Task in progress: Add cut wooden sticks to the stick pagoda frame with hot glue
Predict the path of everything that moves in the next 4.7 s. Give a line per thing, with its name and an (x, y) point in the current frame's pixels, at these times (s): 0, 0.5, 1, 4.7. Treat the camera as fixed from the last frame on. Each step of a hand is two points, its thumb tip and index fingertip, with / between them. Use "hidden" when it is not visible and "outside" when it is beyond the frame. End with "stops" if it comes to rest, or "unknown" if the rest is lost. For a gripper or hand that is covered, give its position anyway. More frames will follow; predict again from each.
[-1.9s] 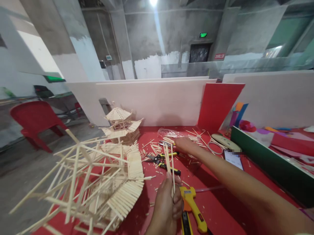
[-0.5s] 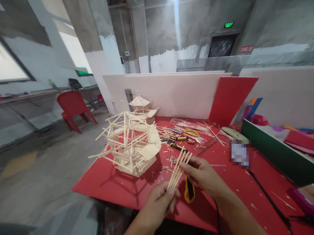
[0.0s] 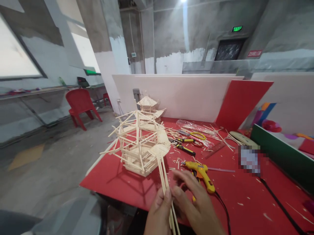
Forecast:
left hand: (171, 189)/(175, 192) (173, 189)/(178, 191) (173, 192)/(178, 195) (145, 166)/(143, 163)
right hand: (174, 188)/(171, 174) (200, 192)/(182, 188) (188, 194)/(185, 184) unknown

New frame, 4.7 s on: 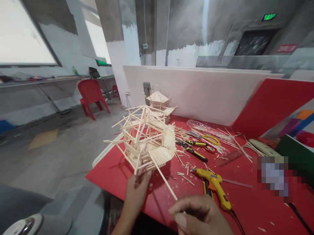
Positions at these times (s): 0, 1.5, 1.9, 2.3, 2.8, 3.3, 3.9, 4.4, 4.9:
single long wooden stick: hidden (154, 183) (155, 183) (155, 185) (157, 194) (158, 196) (155, 193) (156, 190) (156, 189)
black and yellow cutting pliers: (190, 148) (190, 148) (190, 148) (190, 148) (190, 148) (190, 146) (204, 148) hidden hidden
left hand: (153, 169)/(151, 165) (152, 170)/(154, 171) (152, 171)/(154, 170) (153, 170)/(154, 171) (155, 168)/(153, 168) (152, 169)/(152, 170) (153, 171)/(154, 172) stops

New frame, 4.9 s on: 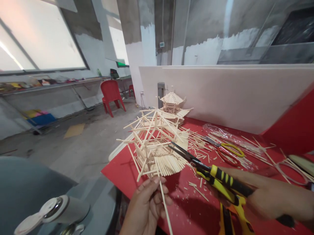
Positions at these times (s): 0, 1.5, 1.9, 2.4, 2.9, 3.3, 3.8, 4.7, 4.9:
single long wooden stick: (164, 200) (164, 201) (164, 201) (164, 201) (165, 201) (165, 201) (163, 207) (229, 197) (243, 194)
black and yellow cutting pliers: hidden hidden (207, 182) (207, 183) (207, 184) (206, 184) (223, 197) (259, 225) (261, 218)
left hand: (163, 179)/(164, 179) (163, 179)/(164, 180) (163, 180)/(164, 180) (163, 179)/(163, 179) (163, 179)/(163, 179) (164, 179)/(163, 180) (167, 188)/(167, 194) (238, 205)/(237, 217) (254, 198)/(244, 216)

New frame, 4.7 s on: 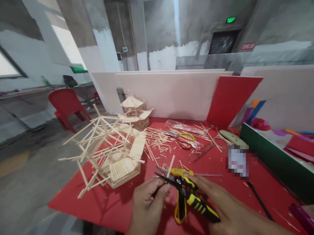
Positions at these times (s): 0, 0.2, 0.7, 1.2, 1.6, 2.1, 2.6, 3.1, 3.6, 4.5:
single long wooden stick: (166, 181) (175, 174) (173, 173) (169, 177) hidden hidden hidden hidden hidden hidden
short wooden stick piece: hidden hidden hidden hidden hidden (170, 161) (167, 164) (145, 183) (145, 186) hidden
black and yellow cutting pliers: (189, 194) (194, 188) (194, 185) (198, 187) (198, 171) (194, 179) (184, 154) (176, 154) stops
scissors with red and yellow handles: (182, 138) (182, 138) (182, 138) (182, 138) (182, 138) (182, 138) (182, 138) (182, 138) (180, 137) (176, 188)
left hand: (170, 185)/(171, 195) (179, 175)/(177, 192) (180, 170)/(179, 177) (172, 173)/(174, 182) (167, 156)/(167, 154) (173, 154)/(173, 155) (167, 168)/(162, 168) (148, 187)/(147, 190) (147, 190)/(150, 184) (150, 185)/(157, 184)
right hand: (207, 223)/(184, 175) (208, 214)/(192, 173) (212, 208)/(188, 171) (227, 224)/(190, 194) (213, 197)/(199, 187) (222, 211)/(189, 191) (192, 168)/(186, 157) (166, 169)/(164, 171) (178, 143)/(180, 138) (174, 202)/(167, 180)

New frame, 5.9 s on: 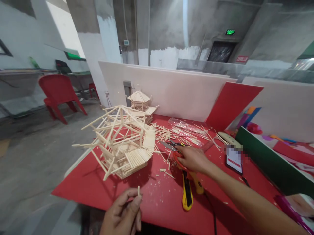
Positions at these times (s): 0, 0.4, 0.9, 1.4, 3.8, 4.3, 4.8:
short wooden stick piece: (139, 193) (133, 186) (127, 179) (126, 168) hidden hidden (128, 211)
scissors with red and yellow handles: (175, 150) (158, 143) (162, 147) stops
right hand: (176, 156)/(176, 151) (157, 147)/(158, 143) (166, 154)/(165, 153) (141, 167)/(131, 168) outside outside (153, 222)/(144, 215)

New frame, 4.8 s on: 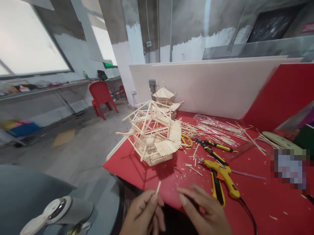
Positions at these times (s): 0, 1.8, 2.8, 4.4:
left hand: (161, 195)/(166, 210) (156, 148)/(156, 151) (157, 147)/(154, 150) (158, 146)/(154, 150)
right hand: (181, 203)/(173, 195) (161, 157)/(158, 154) (162, 157)/(159, 153) (225, 180)/(228, 184)

